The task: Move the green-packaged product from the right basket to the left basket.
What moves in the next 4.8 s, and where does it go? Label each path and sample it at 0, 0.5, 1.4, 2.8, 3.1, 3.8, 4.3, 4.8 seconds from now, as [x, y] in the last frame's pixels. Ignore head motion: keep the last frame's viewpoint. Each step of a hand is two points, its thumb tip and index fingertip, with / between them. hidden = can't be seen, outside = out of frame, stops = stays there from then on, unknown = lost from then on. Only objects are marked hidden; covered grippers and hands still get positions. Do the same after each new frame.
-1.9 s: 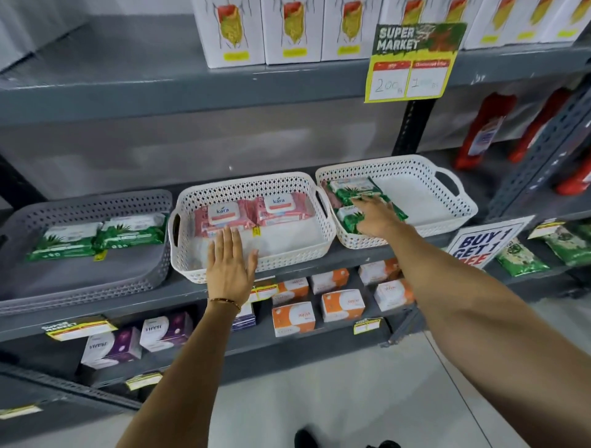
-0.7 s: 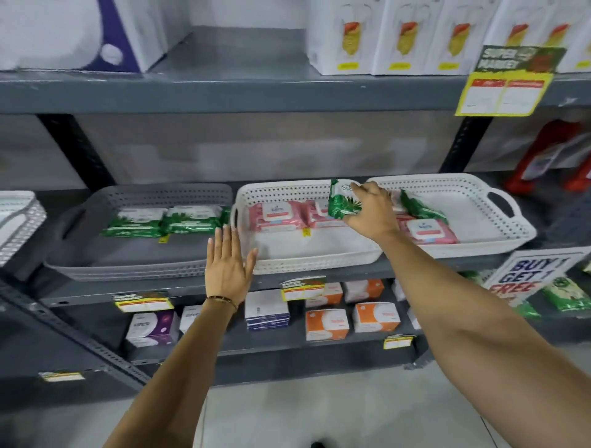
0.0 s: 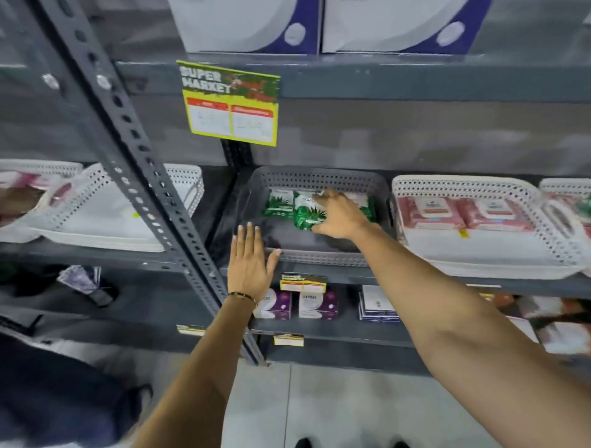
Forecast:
green wet wipes pack: [316, 212] [287, 229] stops
green wet wipes pack: outside outside outside outside outside outside [528, 194] [343, 210]
left hand: [278, 247]/[254, 227] [275, 246]/[254, 228] [487, 257]/[443, 237] [553, 256]/[509, 241] [559, 256]/[510, 242] [555, 256]/[510, 242] [443, 248]/[403, 231] [329, 248]/[301, 232]
right hand: [311, 229]/[315, 195] [279, 245]/[285, 213] [558, 217]/[555, 203] outside [589, 235]/[577, 222] outside [519, 219]/[535, 178] [333, 229]/[348, 201]

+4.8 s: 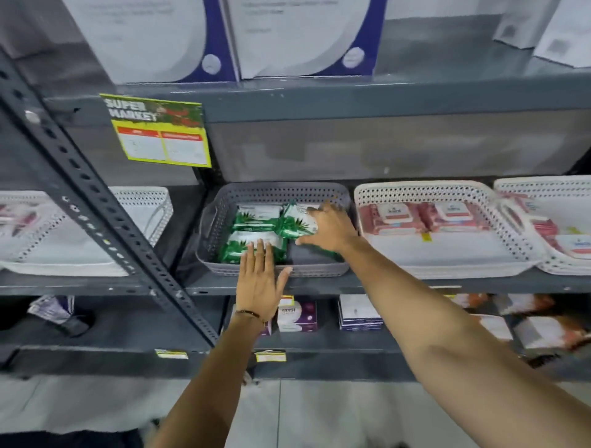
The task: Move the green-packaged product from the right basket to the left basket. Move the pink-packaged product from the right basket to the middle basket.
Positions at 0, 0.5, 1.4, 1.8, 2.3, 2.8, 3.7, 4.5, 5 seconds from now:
green wet wipes pack: [304, 223] [312, 246] stops
pink Kara wipes pack: [573, 245] [573, 245] [572, 245] [569, 245] [569, 209] [410, 242] [404, 246] stops
pink Kara wipes pack: [532, 214] [532, 214] [532, 214] [532, 214] [532, 214] [532, 214] [531, 212] [549, 183] [468, 228]
left hand: [288, 261]/[264, 247] [356, 262]/[331, 246] [526, 265]/[484, 249] [520, 268]/[485, 248] [502, 266]/[458, 250] [417, 263]/[378, 248] [563, 246]/[504, 229] [556, 246]/[499, 236] [451, 248]/[422, 221]
right hand: [295, 242]/[310, 213] [363, 214]/[370, 196] [583, 256]/[567, 233] [584, 256]/[568, 231] [570, 232]/[580, 195] [414, 256]/[413, 221] [539, 211]/[554, 207] [551, 181]/[546, 173] [471, 240]/[466, 204]

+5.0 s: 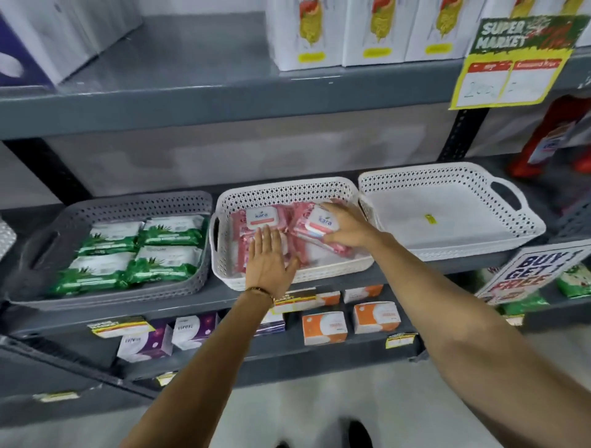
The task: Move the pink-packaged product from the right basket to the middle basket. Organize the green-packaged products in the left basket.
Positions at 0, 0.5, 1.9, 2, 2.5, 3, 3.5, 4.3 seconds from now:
green wet wipes pack: [95, 273] [95, 273] [95, 273] [95, 273] [95, 273] [95, 273] [113, 271] [110, 268]
pink Kara wipes pack: [320, 227] [317, 227] [325, 241] stops
left hand: [297, 252]/[272, 226] [285, 218]/[265, 202] [284, 218]/[265, 204] [284, 218]/[267, 203] [284, 220]/[267, 207] [187, 203]/[176, 189] [107, 288]/[110, 251] [109, 240]/[105, 218]
right hand: [323, 239]/[322, 203] [321, 208]/[339, 194] [307, 218]/[317, 197] [307, 220]/[317, 199] [307, 223]/[315, 203] [214, 200]/[227, 186] [141, 285]/[155, 249] [151, 235]/[164, 214]

